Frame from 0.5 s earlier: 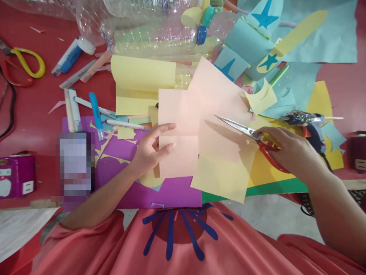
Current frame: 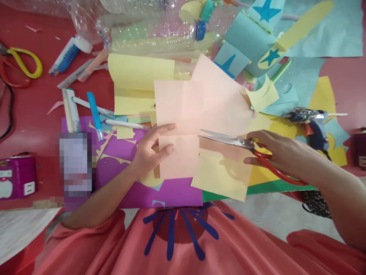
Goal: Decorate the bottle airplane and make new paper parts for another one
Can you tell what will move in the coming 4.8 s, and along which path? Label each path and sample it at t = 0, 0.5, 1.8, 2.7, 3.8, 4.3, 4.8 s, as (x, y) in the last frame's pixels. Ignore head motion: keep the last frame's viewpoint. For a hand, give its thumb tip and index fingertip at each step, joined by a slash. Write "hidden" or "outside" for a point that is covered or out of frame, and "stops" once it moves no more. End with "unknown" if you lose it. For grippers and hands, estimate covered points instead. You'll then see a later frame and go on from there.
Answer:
scissors with one red and one yellow handle: (246, 144) (238, 147) (236, 146) (234, 146) (228, 147) (222, 147) (223, 148)
small peach paper piece: (178, 108) (186, 112) (186, 113) (187, 115) (188, 116) (190, 117) (191, 118)
smaller peach paper rectangle: (179, 157) (182, 161) (182, 161) (184, 161) (183, 164) stops
left hand: (174, 145)/(175, 128) (177, 149)/(180, 133) (178, 150)/(181, 133) (179, 150)/(182, 129) (181, 151)/(184, 131) (180, 152)/(185, 130) (182, 154)/(185, 131)
right hand: (241, 156)/(243, 142) (234, 161)/(234, 148) (232, 160)/(228, 145) (230, 159)/(224, 142) (224, 160)/(222, 146) (219, 159)/(218, 147) (220, 161)/(218, 149)

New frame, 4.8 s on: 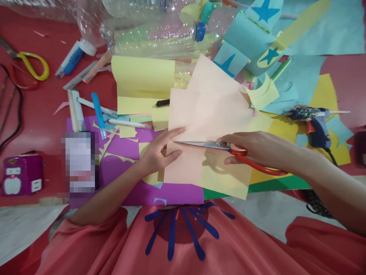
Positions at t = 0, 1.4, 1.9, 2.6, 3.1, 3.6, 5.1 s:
scissors with one red and one yellow handle: (224, 146) (219, 147) (243, 138) (248, 133) stops
small peach paper piece: (192, 116) (191, 118) (163, 103) (185, 153) (180, 141) (188, 146) (188, 144)
left hand: (183, 152)/(186, 129) (183, 153)/(188, 130) (158, 123)/(159, 116) (186, 140)/(181, 126) (178, 132)/(171, 125) (184, 138)/(181, 130) (182, 136)/(186, 132)
right hand: (221, 158)/(219, 148) (215, 159)/(216, 150) (248, 143)/(241, 134) (190, 144)/(189, 141) (199, 125)/(199, 130) (192, 133)/(192, 130) (192, 135)/(187, 133)

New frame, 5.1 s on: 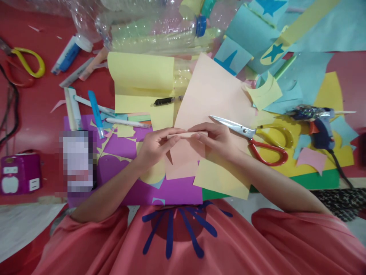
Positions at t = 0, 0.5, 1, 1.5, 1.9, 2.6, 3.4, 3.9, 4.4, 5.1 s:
left hand: (181, 137)/(185, 132) (183, 140)/(184, 136) (183, 138)/(185, 137) (183, 139)/(184, 137) (183, 139)/(185, 137) (184, 140)/(185, 138) (176, 134)/(178, 132) (168, 126)/(167, 124) (177, 135)/(178, 133) (184, 141)/(186, 140)
right hand: (191, 135)/(186, 133) (187, 142)/(183, 138) (188, 141)/(184, 139) (189, 139)/(187, 140) (192, 138)/(188, 140) (190, 140)/(185, 140) (195, 134)/(190, 136) (202, 126)/(201, 130) (192, 135)/(191, 135) (187, 141)/(184, 142)

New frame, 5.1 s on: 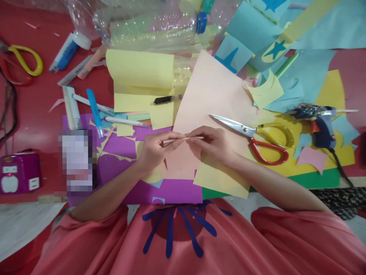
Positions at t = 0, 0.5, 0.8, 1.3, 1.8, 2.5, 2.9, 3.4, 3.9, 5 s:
left hand: (183, 141)/(186, 139) (178, 134)/(180, 133) (183, 139)/(186, 138) (178, 134)/(182, 133) (181, 137)/(185, 135) (180, 136)/(183, 131) (183, 139)/(185, 135) (185, 140)/(186, 136) (185, 140)/(181, 143) (181, 134)/(184, 133)
right hand: (186, 140)/(184, 141) (196, 132)/(193, 134) (186, 142)/(186, 137) (191, 137)/(190, 137) (189, 138)/(187, 137) (193, 136)/(189, 135) (192, 139)/(187, 140) (188, 139)/(185, 139) (190, 139)/(187, 141) (191, 138)/(189, 137)

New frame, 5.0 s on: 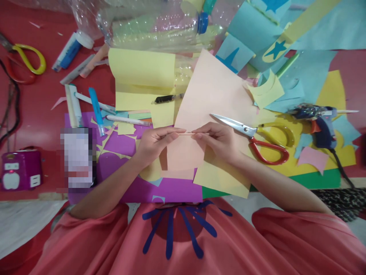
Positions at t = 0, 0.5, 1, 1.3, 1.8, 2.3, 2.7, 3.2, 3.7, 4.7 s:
left hand: (181, 132)/(185, 131) (180, 132)/(183, 130) (183, 136)/(185, 134) (182, 136)/(185, 134) (185, 138)/(185, 134) (183, 137)/(187, 135) (185, 138)/(186, 135) (183, 137)/(188, 135) (183, 139)/(184, 131) (185, 144)/(188, 136)

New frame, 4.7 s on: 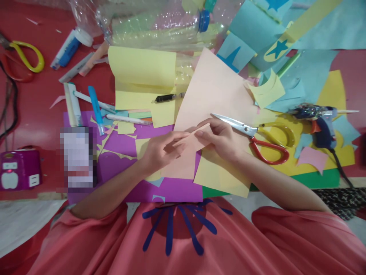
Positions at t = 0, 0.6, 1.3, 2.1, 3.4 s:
left hand: (186, 143)/(189, 135) (190, 149)/(189, 128) (193, 169)/(189, 122) (193, 164)/(187, 123) (193, 160)/(185, 122)
right hand: (194, 133)/(194, 134) (192, 132)/(196, 140) (187, 140)/(192, 146) (184, 144)/(190, 152) (183, 146)/(195, 157)

